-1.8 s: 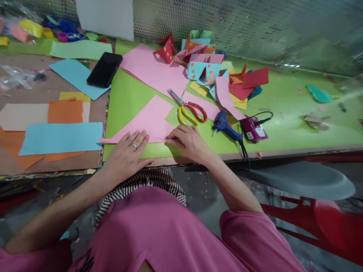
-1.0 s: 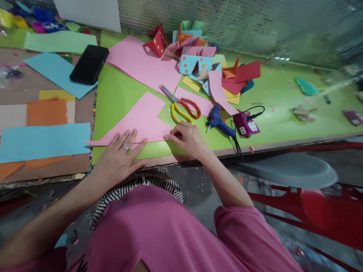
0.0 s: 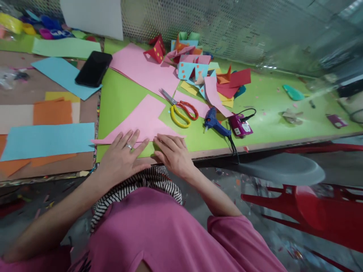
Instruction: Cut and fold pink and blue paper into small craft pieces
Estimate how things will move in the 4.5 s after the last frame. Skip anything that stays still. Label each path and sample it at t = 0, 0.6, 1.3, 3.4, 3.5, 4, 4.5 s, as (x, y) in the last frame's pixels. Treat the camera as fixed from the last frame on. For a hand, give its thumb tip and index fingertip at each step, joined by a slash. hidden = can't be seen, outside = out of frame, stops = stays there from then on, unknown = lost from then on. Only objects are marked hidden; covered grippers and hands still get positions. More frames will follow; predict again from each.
pink triangular paper with folded edge: (139, 128) (140, 129) (137, 129) (149, 124) (144, 126) (143, 128) (142, 129)
left hand: (150, 164)/(148, 139) (150, 161)/(144, 138) (115, 143)/(112, 145) (138, 161)/(138, 141) (143, 162)/(140, 140) (147, 164)/(140, 141) (148, 166)/(141, 141)
right hand: (156, 152)/(153, 140) (154, 150)/(153, 138) (149, 148)/(150, 135) (137, 140)/(142, 139) (140, 140)/(145, 138) (159, 135)/(165, 137) (149, 154)/(144, 143)

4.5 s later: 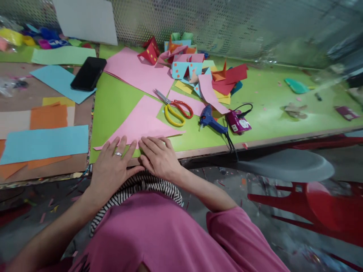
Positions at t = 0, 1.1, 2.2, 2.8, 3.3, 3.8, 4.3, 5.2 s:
left hand: (143, 166)/(135, 141) (125, 171)/(111, 143) (132, 146)/(135, 143) (133, 141)/(130, 144) (133, 136)/(129, 139) (125, 135)/(118, 137) (101, 137)/(94, 141) (158, 155)/(147, 132)
right hand: (143, 154)/(138, 143) (167, 147)/(164, 134) (160, 143)/(158, 139) (149, 138)/(151, 139) (143, 134)/(148, 134) (146, 131)/(154, 132) (161, 131)/(166, 132) (156, 139)/(150, 131)

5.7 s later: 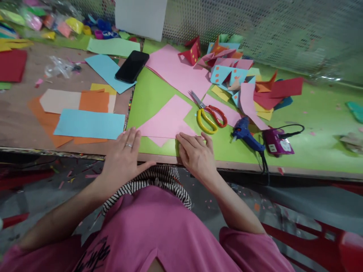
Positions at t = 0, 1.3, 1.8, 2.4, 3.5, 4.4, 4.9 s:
pink triangular paper with folded edge: (165, 127) (167, 130) (167, 117) (164, 121) (167, 121) (164, 135) (160, 132)
left hand: (156, 162)/(142, 129) (159, 145)/(159, 133) (165, 126)/(157, 101) (159, 121)/(158, 97) (165, 138)/(163, 134) (155, 130)/(159, 130) (152, 128)/(157, 127)
right hand: (181, 144)/(174, 136) (185, 146)/(186, 144) (168, 142)/(167, 143) (185, 131)/(178, 128) (178, 138)/(173, 136) (184, 135)/(177, 136) (180, 136)/(176, 136)

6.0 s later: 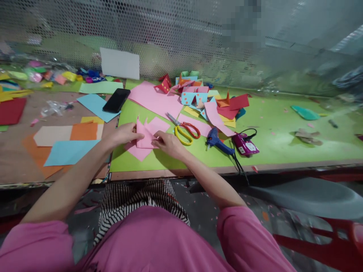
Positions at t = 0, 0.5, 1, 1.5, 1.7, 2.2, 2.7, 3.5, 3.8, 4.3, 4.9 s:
pink triangular paper with folded edge: (145, 137) (149, 137) (152, 125) (150, 123) (152, 122) (155, 127) (160, 143) (158, 147) (164, 149) (158, 142) (156, 134)
left hand: (144, 136)/(140, 136) (142, 119)/(141, 127) (152, 129)/(144, 127) (151, 132)/(142, 127) (152, 134)/(145, 133) (153, 144)/(150, 144) (154, 154)/(148, 155) (153, 154)/(146, 157) (152, 163)/(151, 148) (154, 148)/(149, 146) (150, 133)/(142, 136)
right hand: (153, 140)/(153, 140) (158, 128)/(154, 129) (152, 145)/(141, 144) (149, 142)/(142, 142) (145, 139)/(146, 140) (147, 133)/(158, 138) (151, 128)/(160, 134) (157, 127)/(166, 132) (163, 119)/(168, 127) (156, 136)/(161, 136) (150, 183)/(144, 154)

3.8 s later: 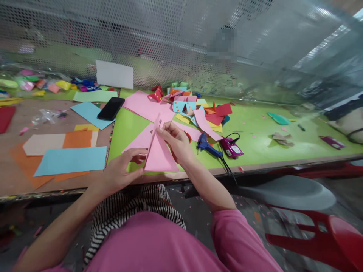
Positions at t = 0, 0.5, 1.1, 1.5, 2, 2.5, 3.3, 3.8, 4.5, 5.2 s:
pink triangular paper with folded edge: (158, 153) (153, 147) (150, 140) (149, 142) (154, 148) (154, 155) (157, 161) (155, 158) (157, 150) (153, 148)
left hand: (147, 168)/(146, 152) (149, 152)/(144, 151) (145, 139)/(137, 141) (147, 146)/(137, 138) (147, 159)/(147, 162) (147, 160)/(137, 169) (149, 162)/(138, 172) (147, 157)/(140, 168) (145, 152)/(148, 157) (154, 156)/(151, 168)
right hand: (157, 125)/(162, 133) (151, 141)/(155, 141) (146, 186)/(140, 159) (150, 166)/(144, 163) (149, 149)/(155, 154) (153, 138)/(160, 136) (155, 134)/(164, 142) (146, 144)/(161, 149) (159, 134)/(165, 143) (158, 132)/(159, 135)

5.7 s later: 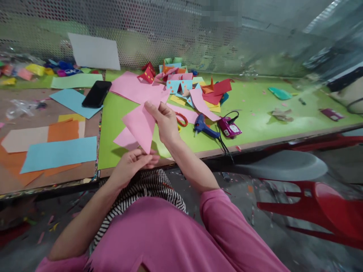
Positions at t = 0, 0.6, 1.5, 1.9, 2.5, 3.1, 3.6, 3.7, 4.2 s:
pink triangular paper with folded edge: (143, 123) (128, 123) (127, 134) (134, 133) (154, 141) (153, 140) (142, 137) (135, 132) (124, 122)
left hand: (154, 155)/(155, 156) (119, 123)/(119, 117) (102, 113)/(108, 116) (120, 111)/(126, 120) (146, 135)/(143, 142) (145, 146)/(135, 158) (138, 128)/(135, 135) (130, 125)/(128, 132) (111, 118)/(112, 123)
right hand: (145, 101)/(151, 112) (141, 102)/(155, 125) (133, 131)/(146, 138) (135, 128)/(151, 135) (139, 128)/(145, 127) (133, 118)/(160, 123) (132, 124)/(155, 128) (140, 138)/(163, 133) (167, 109)/(166, 116)

